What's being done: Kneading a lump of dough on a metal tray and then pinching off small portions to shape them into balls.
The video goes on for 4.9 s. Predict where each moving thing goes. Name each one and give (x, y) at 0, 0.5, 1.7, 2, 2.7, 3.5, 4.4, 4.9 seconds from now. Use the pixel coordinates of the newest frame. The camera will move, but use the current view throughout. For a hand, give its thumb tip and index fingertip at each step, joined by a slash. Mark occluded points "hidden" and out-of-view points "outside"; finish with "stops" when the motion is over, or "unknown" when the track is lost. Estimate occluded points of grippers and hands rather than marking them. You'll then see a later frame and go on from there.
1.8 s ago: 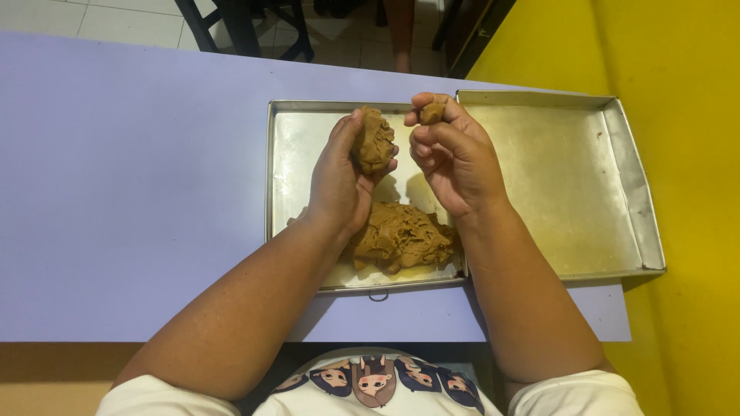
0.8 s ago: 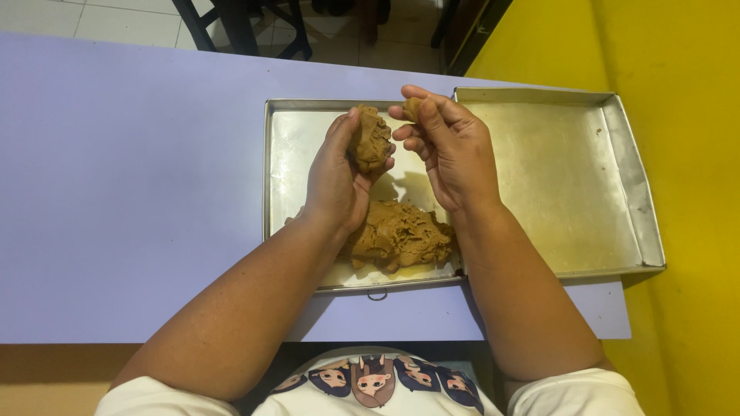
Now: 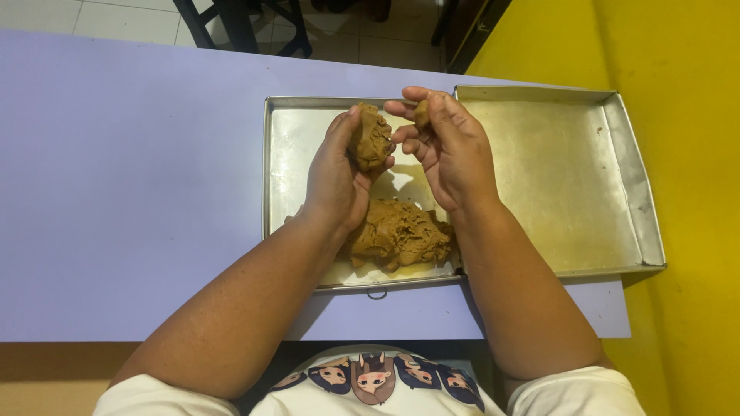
left hand: (353, 107)/(364, 119) (354, 109)/(365, 120) (354, 111)/(367, 114) (354, 111)/(365, 114) (364, 114)/(374, 108) (363, 111)/(373, 110) (357, 114)/(373, 121) (352, 113)/(367, 120)
right hand: (435, 94)/(409, 93) (429, 97)/(418, 87) (433, 95)/(424, 90) (444, 92)/(422, 85) (368, 142)/(376, 99) (411, 108)/(412, 90) (430, 95)/(414, 83) (432, 95)/(415, 95)

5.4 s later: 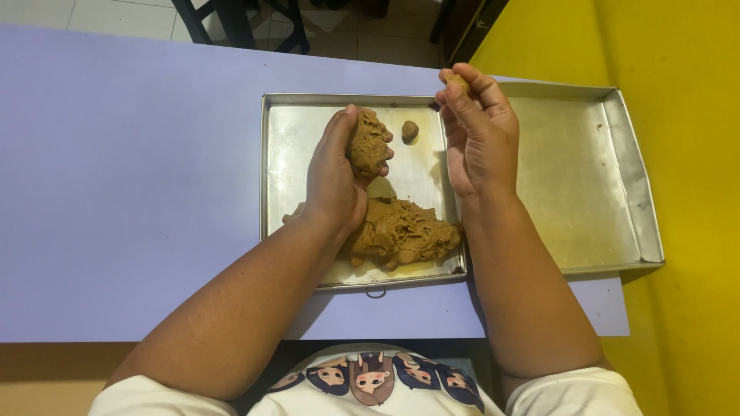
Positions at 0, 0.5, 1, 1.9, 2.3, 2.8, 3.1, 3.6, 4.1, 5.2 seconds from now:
hand-sized chunk of brown dough: (367, 143) (366, 143) (364, 136) (371, 134) (379, 136) (371, 135) (369, 137) (367, 139) (368, 140) (339, 133)
small brown dough ball: (457, 84) (423, 103) hidden hidden hidden (408, 110) (413, 111) (424, 112) (431, 107) hidden
left hand: (351, 108)/(366, 118) (348, 107)/(366, 117) (342, 107)/(358, 115) (367, 114)/(370, 109) (361, 114)/(370, 111) (350, 110)/(363, 111) (349, 114)/(359, 119) (352, 118)/(360, 122) (352, 118)/(360, 122) (317, 118)/(322, 117)
right hand: (454, 85)/(458, 71) (421, 103)/(426, 84) (428, 99)/(418, 81) (373, 144)/(379, 109) (392, 121)/(393, 106) (421, 99)/(409, 83) (415, 107)/(403, 88) (436, 92)/(422, 88) (454, 82)/(422, 79) (436, 111)/(429, 102)

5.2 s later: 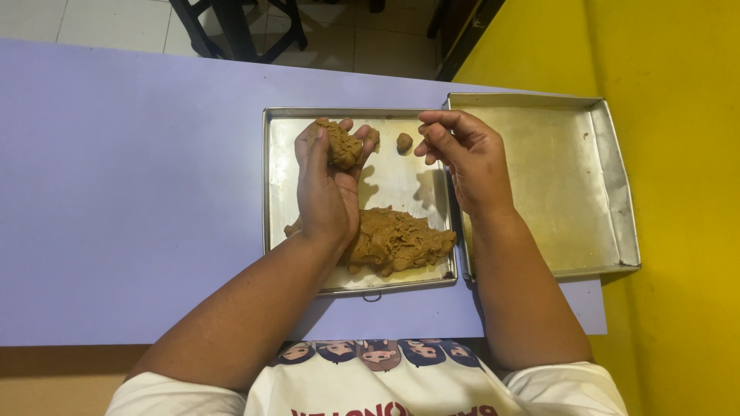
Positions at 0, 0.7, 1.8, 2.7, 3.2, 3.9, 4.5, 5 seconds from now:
hand-sized chunk of brown dough: (340, 144) (370, 155) (385, 163) (371, 160) (369, 156) (359, 153) (361, 153) (381, 152)
small brown dough ball: hidden hidden hidden (427, 139) (424, 143) (418, 140) (413, 138) (389, 129)
left hand: (318, 131)/(323, 128) (350, 136)/(367, 119) (389, 146)/(396, 142) (358, 137)/(371, 136) (356, 136)/(368, 133) (339, 135)/(348, 127) (346, 137)/(352, 126) (375, 144)/(371, 130)
right hand: (433, 124)/(426, 115) (439, 118)/(437, 108) (402, 154)/(405, 136) (438, 124)/(427, 122) (429, 132)/(420, 121) (432, 127)/(433, 113) (411, 139)/(413, 117) (422, 133)/(416, 113)

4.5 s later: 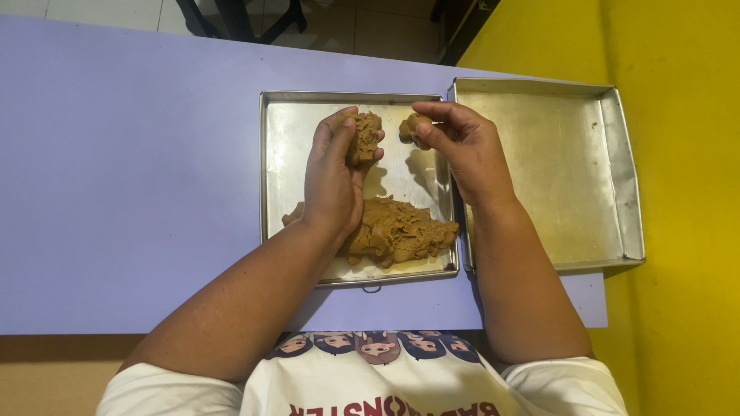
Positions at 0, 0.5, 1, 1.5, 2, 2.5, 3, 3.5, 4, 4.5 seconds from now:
hand-sized chunk of brown dough: (364, 139) (386, 139) (384, 150) (388, 152) (388, 146) (393, 149) (381, 149) (383, 149) (387, 151) (380, 148)
small brown dough ball: (420, 124) (394, 114) stops
small brown dough ball: hidden hidden hidden hidden hidden hidden (424, 121) (410, 139) (415, 140) (432, 114)
left hand: (349, 122)/(355, 110) (379, 129)/(375, 115) (398, 134)/(397, 120) (397, 140)/(401, 132) (378, 127)/(390, 122) (386, 131)/(396, 127) (372, 127)/(384, 123) (391, 134)/(395, 128) (393, 135)/(398, 131) (375, 125)/(381, 123)
right hand: (416, 125)/(419, 101) (429, 118)/(422, 97) (395, 151)/(397, 123) (407, 144)/(414, 128) (412, 135)/(412, 114) (406, 138)/(408, 123) (422, 128)/(428, 103) (399, 147)/(402, 122) (406, 145)/(410, 125) (425, 133)/(435, 98)

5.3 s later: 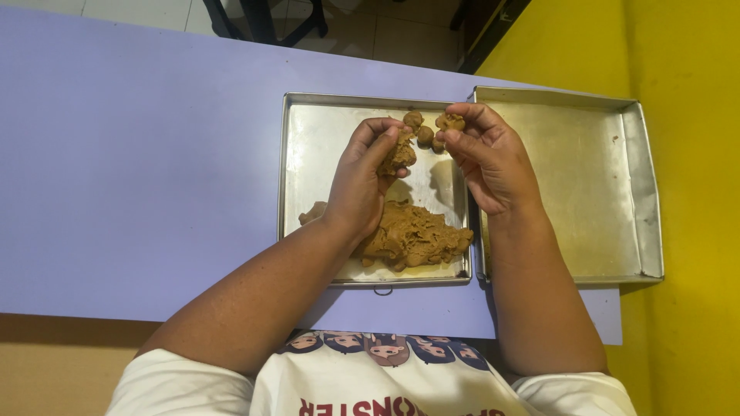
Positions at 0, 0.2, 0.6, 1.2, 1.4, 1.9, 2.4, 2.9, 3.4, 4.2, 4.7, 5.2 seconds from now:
small brown dough ball: (451, 122) (448, 122) (464, 115) (465, 114) (463, 112) (460, 116) (479, 125) (454, 121) (456, 134) (442, 132) stops
right hand: (445, 134)/(453, 110) (455, 124)/(454, 107) (447, 157)/(466, 100) (463, 126)/(467, 101) (472, 117)/(465, 100) (461, 126)/(464, 101) (459, 152)/(479, 114) (459, 125)/(454, 107) (458, 126)/(458, 121) (451, 129)/(444, 116) stops

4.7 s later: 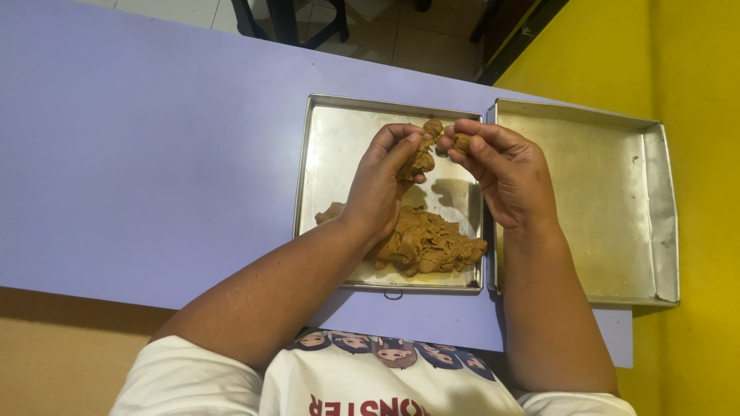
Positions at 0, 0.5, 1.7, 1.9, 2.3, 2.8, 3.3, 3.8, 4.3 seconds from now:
hand-sized chunk of brown dough: (419, 158) (418, 157) (417, 156) (417, 154) (418, 156) (403, 144) (426, 143) (423, 150) (426, 156)
small brown dough ball: (461, 143) (465, 143) (471, 136) (465, 139) (470, 138) (487, 127) (453, 123) stops
left hand: (416, 138)/(421, 133) (417, 137)/(422, 133) (412, 135)/(415, 128) (412, 135)/(415, 128) (413, 135)/(416, 127) (397, 135)/(393, 118) (415, 137)/(420, 119) (433, 150)/(427, 125) (431, 148)/(431, 127)
right hand: (471, 138)/(462, 121) (468, 136)/(464, 124) (482, 128)/(472, 114) (469, 141)/(468, 117) (474, 131)/(467, 115) (492, 122)/(493, 105) (454, 144)/(459, 115) (422, 173)/(431, 134) (434, 161)/(440, 146)

